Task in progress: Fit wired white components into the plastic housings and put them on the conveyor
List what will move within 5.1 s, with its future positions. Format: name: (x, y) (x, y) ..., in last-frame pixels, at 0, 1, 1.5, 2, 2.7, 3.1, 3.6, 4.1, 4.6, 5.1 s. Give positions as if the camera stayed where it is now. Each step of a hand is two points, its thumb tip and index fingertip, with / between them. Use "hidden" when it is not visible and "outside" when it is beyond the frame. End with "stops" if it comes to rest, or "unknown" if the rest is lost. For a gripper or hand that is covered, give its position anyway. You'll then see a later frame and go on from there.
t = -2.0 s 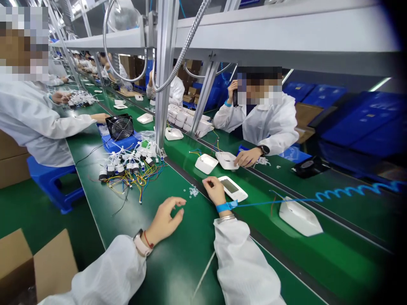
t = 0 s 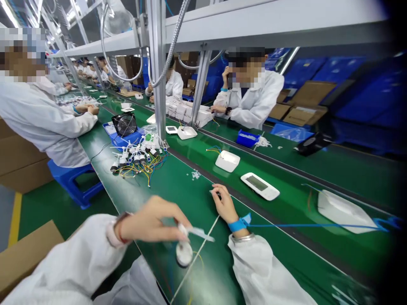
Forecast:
white pump with tubes and wires: (184, 252) (241, 251) (247, 247) (249, 250) (248, 250) (243, 247) stops
left hand: (187, 240)/(192, 235) (248, 229)/(247, 230) unknown
right hand: (213, 192)/(212, 195) (250, 227)/(249, 231) (258, 233)/(252, 228) (266, 234)/(258, 232) (269, 229)/(260, 231) (265, 228)/(252, 230) (258, 229)/(256, 236) stops

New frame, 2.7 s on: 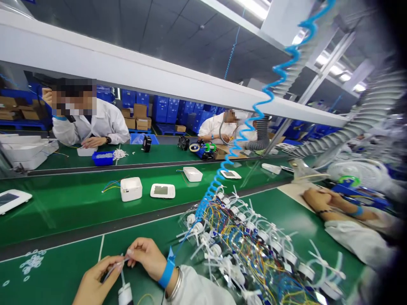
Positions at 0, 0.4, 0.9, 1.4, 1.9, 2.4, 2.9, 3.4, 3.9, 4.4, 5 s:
white pump with tubes and wires: (125, 294) (123, 294) (124, 292) (123, 296) (122, 294) (121, 298) (122, 296) (122, 298) (121, 297) (122, 299) outside
left hand: (121, 268)/(122, 262) (119, 269)/(119, 261) (120, 267)/(121, 260) (120, 263)/(121, 260) (119, 260)/(122, 259) (118, 260)/(122, 258) (118, 261)/(122, 259) (118, 262)/(122, 260) (119, 262)/(122, 263) (117, 262)/(121, 264) (92, 299)/(98, 292)
right hand: (126, 253)/(128, 255) (124, 254)/(125, 260) (126, 256)/(128, 264) (126, 255)/(128, 260) (125, 252)/(127, 263) (124, 254)/(127, 263) (125, 253)/(128, 263) (125, 253)/(128, 263) (124, 253)/(127, 264) (124, 254)/(127, 265) (90, 216)/(91, 218)

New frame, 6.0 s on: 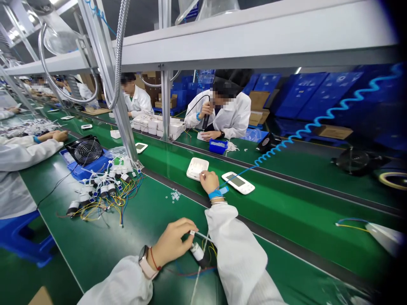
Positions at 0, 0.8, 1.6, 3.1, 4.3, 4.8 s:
white pump with tubes and wires: (198, 253) (182, 267) outside (273, 299) (223, 241) (221, 240)
white plastic housing: (197, 169) (232, 238) outside (229, 294) (223, 269) (224, 268)
left hand: (193, 234)/(201, 234) (198, 266)/(195, 261) outside/(224, 289) (267, 279)/(268, 275) (212, 239)/(217, 237) (212, 241)/(214, 240)
right hand: (201, 174)/(202, 173) (250, 249)/(248, 237) outside/(233, 258) outside/(245, 280) (232, 251)/(228, 243) (225, 250)/(227, 240)

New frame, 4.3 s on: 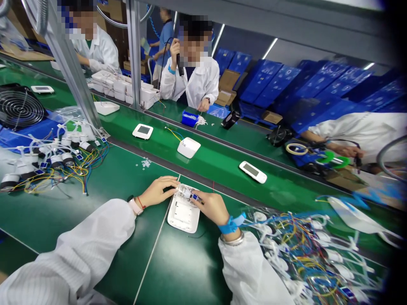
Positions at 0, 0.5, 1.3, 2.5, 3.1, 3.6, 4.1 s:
left hand: (177, 191)/(181, 189) (177, 193)/(179, 192) (176, 204)/(178, 192) (190, 199)/(191, 198) (189, 199)/(193, 196) (189, 207)/(194, 186) (188, 209)/(194, 187)
right hand: (192, 198)/(190, 194) (187, 198)/(189, 191) (176, 200)/(175, 200) (195, 201)/(194, 201) (196, 202)/(195, 204) (197, 207)/(194, 201) (192, 206)/(193, 208)

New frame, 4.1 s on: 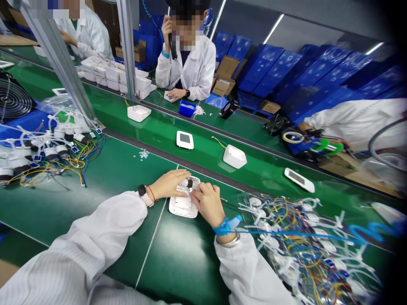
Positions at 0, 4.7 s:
white pump with tubes and wires: (187, 183) (152, 111)
white plastic housing: (184, 198) (152, 115)
left hand: (187, 196)/(192, 176) (150, 106)/(144, 101)
right hand: (191, 194)/(192, 195) (201, 184)/(197, 187)

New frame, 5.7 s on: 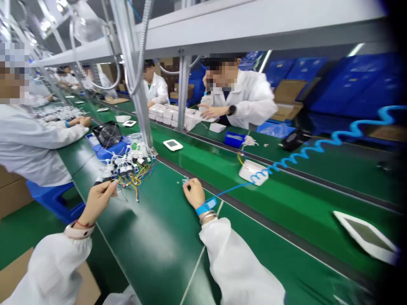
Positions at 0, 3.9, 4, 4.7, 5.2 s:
white pump with tubes and wires: (109, 176) (242, 255) (243, 258) (248, 257) (247, 261)
left hand: (119, 183)/(117, 194) (245, 230)/(238, 222) (244, 233)/(238, 226) (247, 232)/(248, 231) (247, 234)/(249, 233)
right hand: (187, 186)/(185, 189) (258, 231)/(261, 234) (254, 231)/(257, 235) (253, 232)/(250, 235) (252, 232)/(249, 234)

